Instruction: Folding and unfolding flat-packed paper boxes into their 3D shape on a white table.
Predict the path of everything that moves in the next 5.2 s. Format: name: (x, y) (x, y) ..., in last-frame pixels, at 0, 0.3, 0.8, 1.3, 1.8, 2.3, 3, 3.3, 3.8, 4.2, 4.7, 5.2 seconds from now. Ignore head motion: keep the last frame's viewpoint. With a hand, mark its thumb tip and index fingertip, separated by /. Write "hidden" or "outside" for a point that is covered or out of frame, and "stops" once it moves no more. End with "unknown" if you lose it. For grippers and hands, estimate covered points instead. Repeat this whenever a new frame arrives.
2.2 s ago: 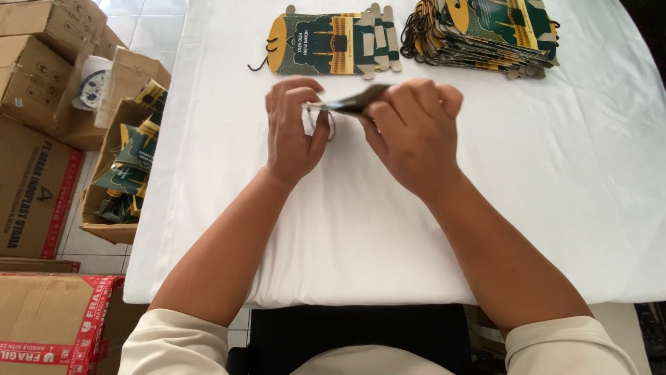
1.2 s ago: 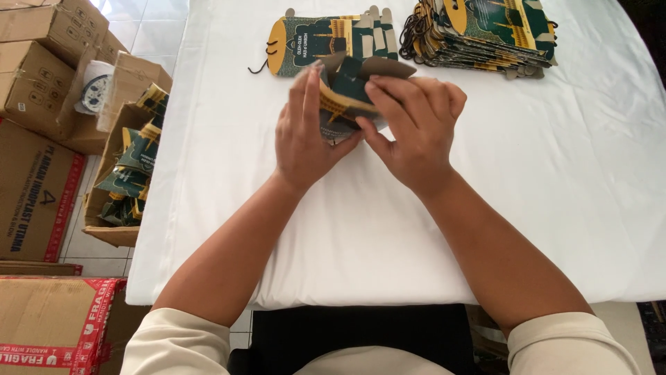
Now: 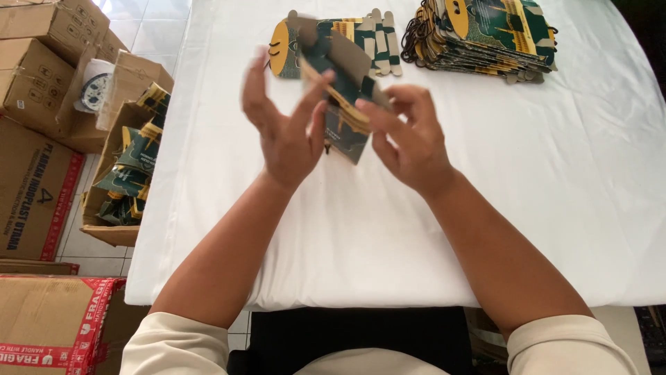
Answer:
green and gold paper gift box: (341, 92) (353, 88) (360, 92) (360, 91) (357, 89) (352, 106) (359, 111) (358, 114) (351, 112) (343, 108) (363, 104) (364, 114)
left hand: (323, 97)/(327, 74) (358, 150)/(367, 111) (353, 140)/(353, 115) (350, 134)/(353, 124) (353, 133)/(352, 122) (318, 115)/(302, 77) (364, 163)/(366, 118) (357, 150)/(353, 122) (353, 151)/(344, 134) (369, 147)/(329, 122) (336, 128)/(333, 113) (360, 138)/(318, 140)
right hand: (375, 116)/(362, 104) (353, 138)/(358, 104) (354, 134)/(363, 99) (362, 128)/(365, 116) (357, 128)/(353, 115) (391, 105)/(387, 91) (372, 143)/(368, 120) (368, 129)/(388, 115) (362, 141)/(347, 132) (370, 163)/(335, 126) (375, 112)/(374, 100) (365, 113)/(362, 111)

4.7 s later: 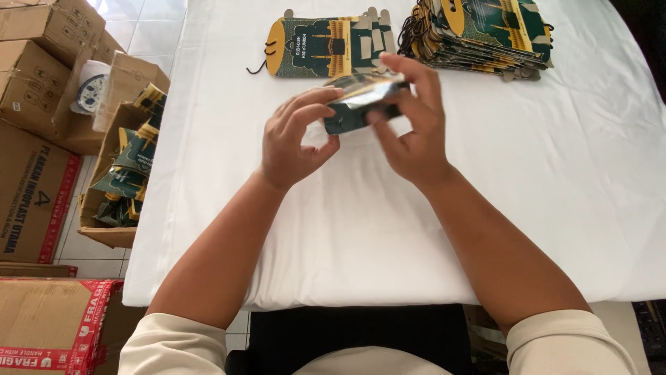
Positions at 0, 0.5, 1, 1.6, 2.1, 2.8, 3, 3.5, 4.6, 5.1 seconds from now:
green and gold paper gift box: (359, 102) (361, 112) (359, 111) (350, 106) (343, 112) (343, 115) (339, 111) (345, 91) (343, 98) (348, 106)
left hand: (333, 127)/(329, 112) (357, 137)/(315, 139) (348, 137)/(322, 135) (337, 128)/(308, 130) (347, 130)/(346, 112) (354, 132)/(350, 122) (346, 120)/(343, 120) (332, 112)/(319, 88) (330, 134)/(303, 92) (359, 142)/(342, 121)
right hand: (372, 111)/(370, 99) (362, 112)/(358, 110) (365, 114)/(367, 123) (378, 109)/(357, 87) (355, 121)/(355, 103) (350, 121)/(352, 109) (345, 136)/(355, 99) (369, 107)/(372, 82) (346, 141)/(358, 97) (353, 131)/(356, 99)

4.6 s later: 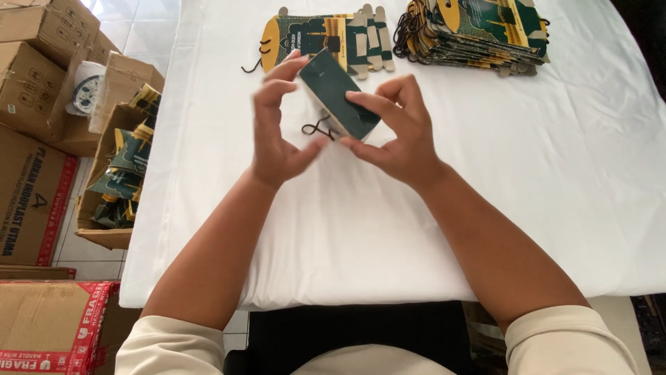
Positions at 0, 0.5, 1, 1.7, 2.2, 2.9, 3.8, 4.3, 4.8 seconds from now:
green and gold paper gift box: (337, 96) (342, 103) (349, 111) (343, 106) (340, 110) (346, 118) (324, 58) (370, 83) (347, 107)
left hand: (325, 132)/(297, 90) (355, 140)/(337, 119) (348, 146)/(333, 120) (354, 144)/(329, 110) (334, 131)/(319, 88) (336, 157)/(325, 101) (307, 100)/(279, 65) (344, 118)/(307, 71) (359, 148)/(321, 76)
right hand: (341, 139)/(353, 94) (348, 129)/(351, 97) (355, 116)/(365, 90) (346, 137)/(372, 70) (353, 128)/(362, 80) (361, 136)/(365, 98) (376, 108)/(388, 96) (393, 82)/(410, 52) (375, 138)/(391, 45)

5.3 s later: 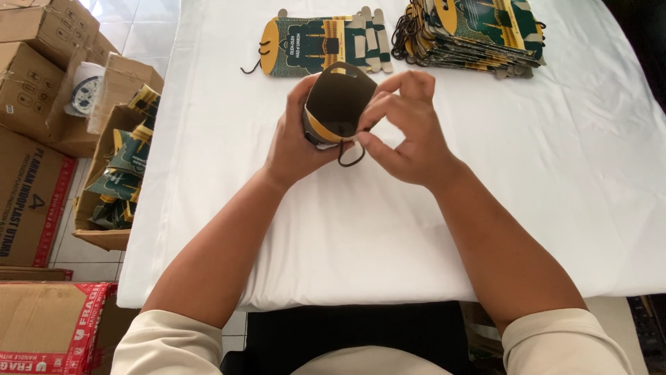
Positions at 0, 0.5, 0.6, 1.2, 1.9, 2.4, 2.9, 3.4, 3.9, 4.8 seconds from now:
left hand: (355, 146)/(315, 75) (352, 140)/(313, 74) (352, 140)/(312, 73) (358, 147)/(316, 74) (317, 109)/(324, 96) (319, 109)/(310, 104) (315, 104)/(281, 94) (353, 137)/(333, 85) (354, 142)/(336, 100) (320, 109)/(328, 108)
right hand: (358, 136)/(360, 132) (483, 68)/(482, 67) (476, 76)/(476, 72) (366, 108)/(367, 89) (368, 106)/(359, 85) (369, 105)/(369, 87) (368, 111)/(381, 63) (347, 138)/(352, 78) (345, 125)/(341, 113) (363, 107)/(355, 102)

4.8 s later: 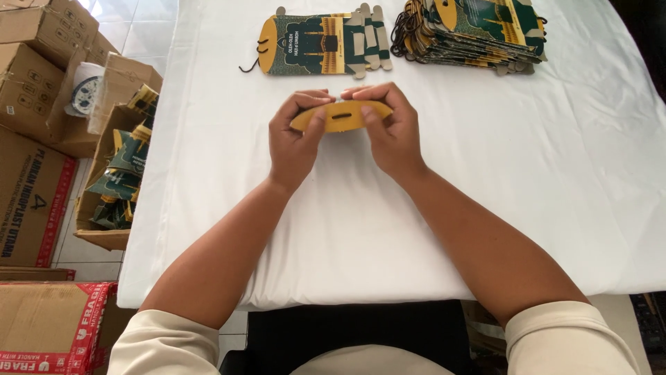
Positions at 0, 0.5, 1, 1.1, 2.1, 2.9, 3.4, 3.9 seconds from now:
green and gold paper gift box: (341, 117) (353, 114) (188, 75) (86, 116) (135, 117) stops
green and gold paper gift box: (313, 44) (313, 44) (313, 44) (313, 44) (313, 44) (316, 45) (361, 69) (349, 74)
left hand: (319, 107)/(327, 107) (353, 149)/(329, 89) (142, 75)/(153, 85) (47, 110)/(33, 106) (65, 94)/(65, 98) (310, 74)/(317, 70) (383, 123)/(375, 101) (332, 88)/(325, 83)
right hand: (362, 105)/(354, 100) (368, 94)/(371, 96) (346, 123)/(333, 105) (332, 141)/(320, 118) (316, 157)/(312, 152) (331, 146)/(323, 145) (390, 85)/(384, 82) (395, 88)/(478, 48)

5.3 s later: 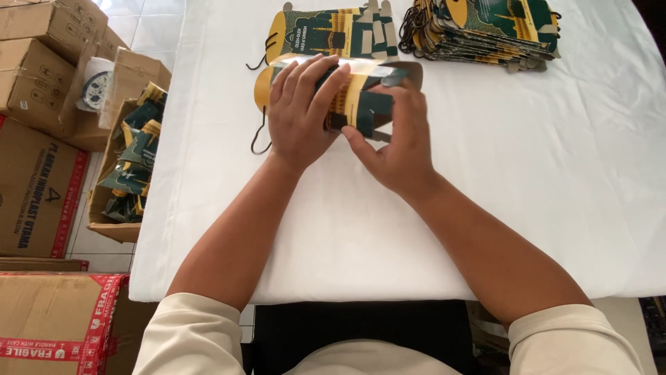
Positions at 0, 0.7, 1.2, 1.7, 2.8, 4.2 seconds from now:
green and gold paper gift box: (341, 94) (363, 96) (346, 104) (348, 103) (350, 84) (360, 84)
left hand: (352, 93)/(343, 69) (382, 145)/(351, 67) (347, 116)/(337, 95) (318, 108)/(332, 100) (362, 134)/(368, 94) (356, 133)/(362, 107)
right hand: (348, 128)/(378, 94) (408, 83)/(388, 70) (360, 121)/(359, 90) (374, 98)/(358, 94) (366, 118)/(396, 70) (365, 120)/(367, 106)

